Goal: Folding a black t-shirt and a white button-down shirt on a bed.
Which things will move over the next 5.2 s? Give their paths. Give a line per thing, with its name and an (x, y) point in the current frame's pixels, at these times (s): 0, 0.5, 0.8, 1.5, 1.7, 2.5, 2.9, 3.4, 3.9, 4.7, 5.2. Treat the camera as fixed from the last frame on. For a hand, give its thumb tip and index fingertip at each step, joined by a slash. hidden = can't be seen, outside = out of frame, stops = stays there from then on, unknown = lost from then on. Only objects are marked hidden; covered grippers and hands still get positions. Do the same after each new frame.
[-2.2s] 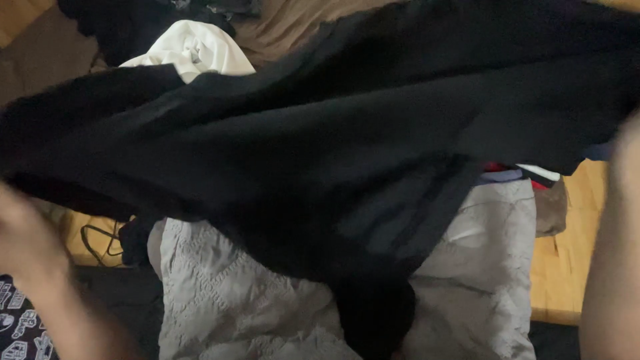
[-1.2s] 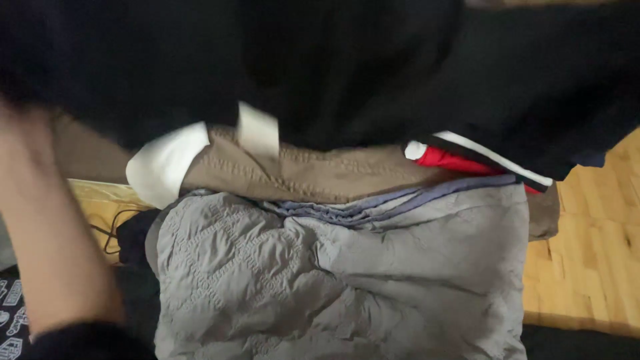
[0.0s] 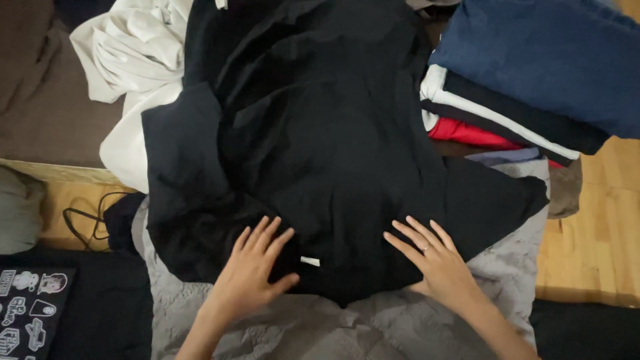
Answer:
black t-shirt: (315, 145) (319, 157) (315, 158) (316, 160) (319, 160) (318, 158) (316, 155) (320, 158) (322, 159) (314, 158) (311, 159)
left hand: (295, 272)/(285, 226) (327, 314)/(326, 290) (368, 329)/(368, 290) (383, 315)/(376, 302) (379, 319)/(368, 310) (371, 333)/(363, 322) (368, 335)/(369, 311) (378, 327)/(380, 315) (377, 323)/(378, 313) (364, 305)/(355, 313) (380, 332)/(373, 322)
right hand: (400, 287)/(384, 233) (475, 234)/(466, 218) (552, 212)/(554, 202) (530, 195)/(540, 197) (549, 185)/(549, 188) (525, 192)/(541, 199) (524, 257)/(514, 199) (608, 193)/(634, 162) outside (559, 219)/(561, 229) (588, 213)/(601, 214)

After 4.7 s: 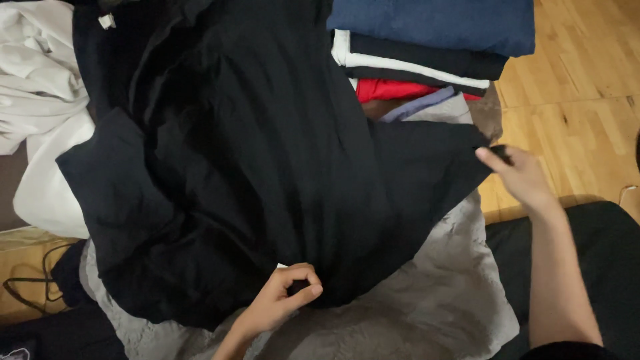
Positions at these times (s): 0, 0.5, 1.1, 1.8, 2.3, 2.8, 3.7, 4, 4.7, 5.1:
left hand: (322, 289)/(317, 298) (343, 309)/(335, 301) (345, 314)/(339, 302) (342, 325)/(342, 304) (337, 308)/(340, 292) (300, 279)/(299, 244) (304, 285)/(303, 246) (302, 288)/(303, 249) (302, 290)/(301, 250) (278, 292)/(285, 267)
right hand: (482, 155)/(487, 163) (505, 143)/(514, 141) (446, 125)/(456, 131) (488, 127)/(488, 147) (479, 136)/(487, 130) (309, 184)/(299, 152) (445, 150)/(454, 134) (367, 211)/(352, 183) (386, 166)/(381, 133) (404, 150)/(414, 124)

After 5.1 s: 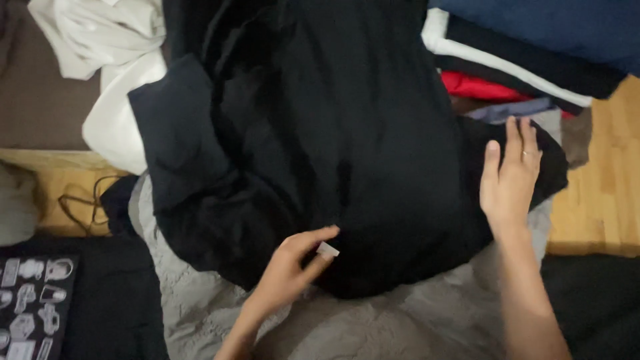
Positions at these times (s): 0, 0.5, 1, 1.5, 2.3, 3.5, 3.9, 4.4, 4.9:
black t-shirt: (320, 120) (328, 117) (318, 104) (294, 115) (293, 124) (302, 112) (285, 117) (293, 118) (291, 124)
left hand: (326, 258)/(336, 236) (166, 237)/(166, 232) (160, 131)/(127, 132) (46, 196)/(64, 211) (71, 190)/(91, 181) (129, 156)/(111, 141) (459, 169)/(479, 157) (469, 195)/(484, 190) (402, 141)/(422, 135)
right hand: (487, 144)/(505, 119) (265, 234)/(250, 203) (249, 268)/(232, 235) (222, 300)/(206, 279) (216, 309)/(202, 304) (448, 167)/(442, 158) (549, 169)/(555, 165) (561, 163)/(560, 155) (425, 205)/(435, 191)

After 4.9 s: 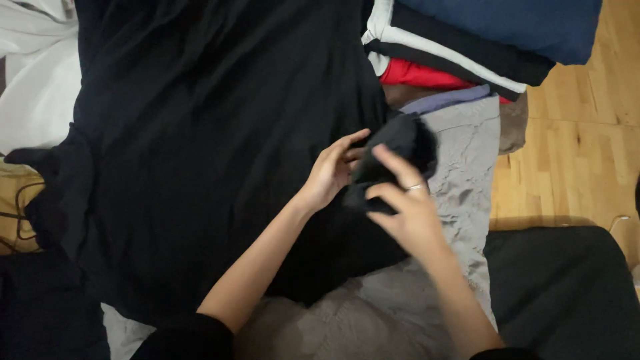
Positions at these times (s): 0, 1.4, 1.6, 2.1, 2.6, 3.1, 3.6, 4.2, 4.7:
black t-shirt: (225, 130) (225, 132) (229, 131) (231, 130) (231, 125) (231, 125) (231, 125) (248, 126) (247, 142)
left hand: (348, 141)/(368, 133) (304, 129)/(301, 112) (313, 140)/(308, 143) (321, 123)/(318, 139) (335, 156)/(332, 127) (350, 188)/(357, 152) (54, 257)/(34, 249) (42, 235)/(66, 233) (35, 237)/outside
right hand: (372, 208)/(381, 194) (381, 246)/(385, 237) (360, 247)/(363, 233) (342, 260)/(346, 250) (397, 176)/(419, 168) (422, 248)/(431, 249) (268, 183)/(262, 171) (172, 213)/(154, 189) (46, 152)/(28, 133)

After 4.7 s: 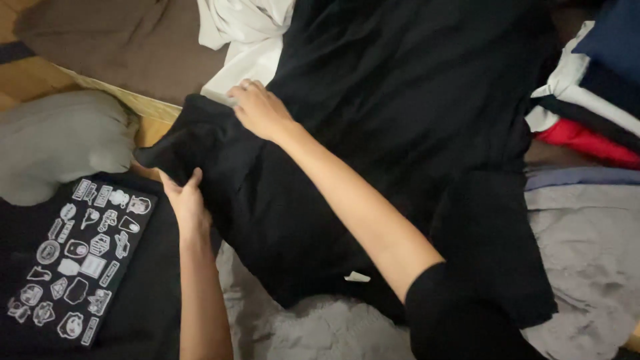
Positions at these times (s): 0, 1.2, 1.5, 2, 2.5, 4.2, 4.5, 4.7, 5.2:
black t-shirt: (385, 155) (387, 145) (387, 145) (387, 145) (387, 145) (381, 112) (393, 112) (398, 107) (396, 95)
left hand: (203, 171)/(174, 149) (273, 173)/(248, 147) (275, 177)/(253, 149) (274, 181)/(257, 153) (270, 264)/(275, 227) (249, 19)/(263, 3) (317, 0)/outside (345, 37)/outside (315, 58)/(301, 29)
right hand: (236, 111)/(231, 94) (270, 144)/(254, 124) (288, 128)/(273, 106) (303, 152)/(294, 123) (472, 245)/(448, 230) (611, 76)/(619, 63) (562, 21)/(568, 7) (528, 44)/(540, 7) (483, 91)/(506, 67)

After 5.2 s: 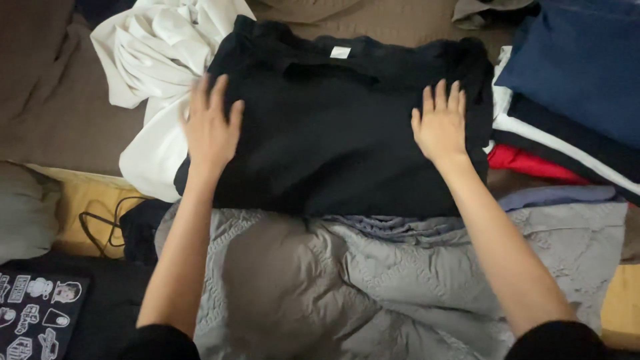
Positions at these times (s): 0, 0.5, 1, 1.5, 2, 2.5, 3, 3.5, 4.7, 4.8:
black t-shirt: (335, 125) (330, 123) (304, 199) outside (306, 110) (301, 130) (303, 131) (303, 131) (303, 131) (295, 127)
left hand: (240, 106)/(219, 80) (203, 171)/(193, 181) (5, 199)/(49, 196) outside (181, 219)/(183, 210) (180, 166)/(147, 141) (260, 103)/(246, 76) (225, 107)/(202, 84) (215, 102)/(195, 79) (208, 102)/(188, 80)
right hand: (416, 112)/(431, 86) (437, 190)/(479, 175) (581, 169)/(563, 153) outside (448, 142)/(450, 146) (427, 145)/(441, 114) (305, 113)/(307, 86) (384, 83)/(393, 59) (391, 168)/(395, 144) (410, 181)/(435, 155)

